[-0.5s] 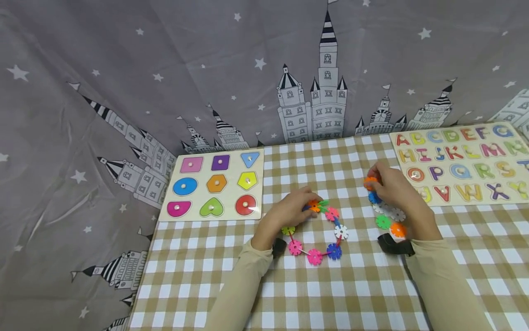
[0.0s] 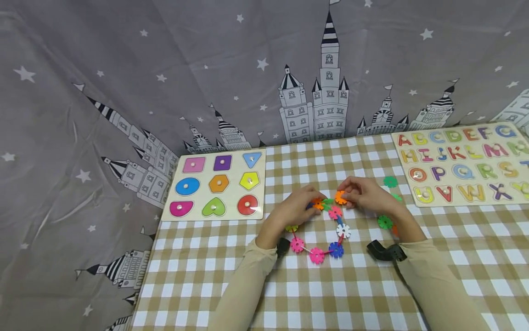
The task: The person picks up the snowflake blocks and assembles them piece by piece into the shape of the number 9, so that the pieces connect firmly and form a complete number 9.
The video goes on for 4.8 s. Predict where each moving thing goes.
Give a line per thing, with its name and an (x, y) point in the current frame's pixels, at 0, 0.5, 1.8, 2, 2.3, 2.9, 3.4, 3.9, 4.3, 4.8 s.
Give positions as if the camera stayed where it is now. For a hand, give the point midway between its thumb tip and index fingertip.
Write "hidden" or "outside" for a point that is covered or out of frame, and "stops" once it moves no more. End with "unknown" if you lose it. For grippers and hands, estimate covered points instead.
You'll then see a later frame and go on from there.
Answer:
dark green snowflake block: (390, 182) (390, 182) (391, 179) (390, 182) (384, 185) (348, 194) (344, 194) stops
right hand: (330, 193) (327, 194) (376, 179) (377, 182) (371, 186) (337, 193) (331, 194) (330, 193) (332, 194) (333, 197)

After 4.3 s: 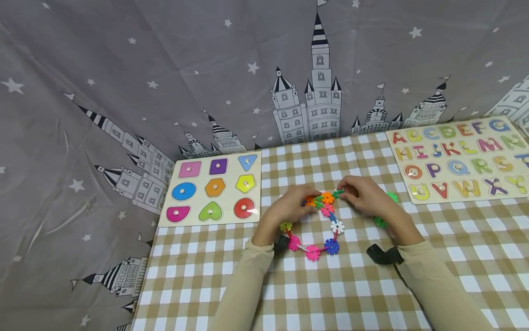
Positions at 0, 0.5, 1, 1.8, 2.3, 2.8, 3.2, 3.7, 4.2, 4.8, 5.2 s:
light blue snowflake block: (373, 197) (373, 197) (373, 197) (373, 197) (373, 197) (373, 197) (373, 197) (373, 197) (373, 197) (368, 193) (353, 195)
left hand: (310, 202) (311, 201) (311, 202) (315, 204) (315, 205) (313, 204) (316, 204) (312, 204) (306, 198) (323, 200) (320, 199)
right hand: (328, 194) (328, 197) (329, 199) (332, 199) (332, 199) (330, 198) (331, 199) (329, 197) (360, 187) (355, 195) (339, 196)

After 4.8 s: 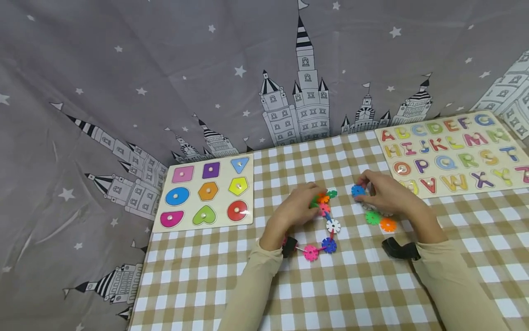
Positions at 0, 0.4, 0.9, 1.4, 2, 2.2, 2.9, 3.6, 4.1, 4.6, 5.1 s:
light blue snowflake block: (358, 191) (344, 193) stops
right hand: (345, 193) (330, 195) stops

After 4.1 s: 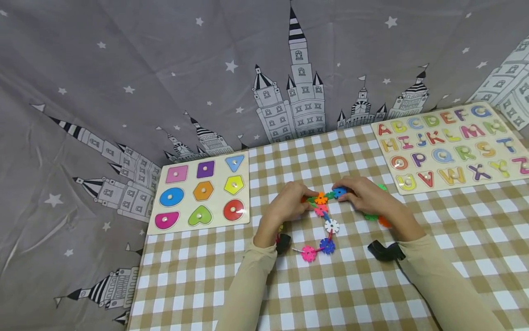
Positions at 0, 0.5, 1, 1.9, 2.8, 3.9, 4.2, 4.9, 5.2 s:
left hand: (305, 200) (306, 201) (307, 199) (307, 200) (314, 195) (318, 189) stops

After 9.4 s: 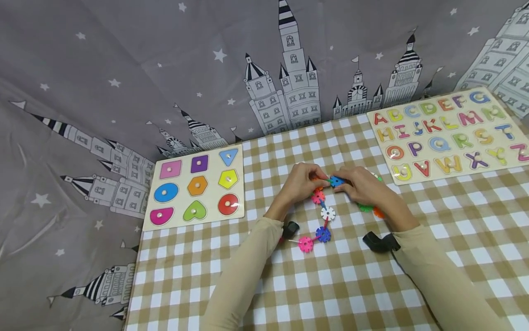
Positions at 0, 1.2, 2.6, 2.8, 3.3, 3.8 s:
white snowflake block: hidden hidden (366, 180) (358, 182) (348, 181) (345, 180)
right hand: (320, 184) (317, 183) (351, 180) (344, 181) (336, 180) (336, 180)

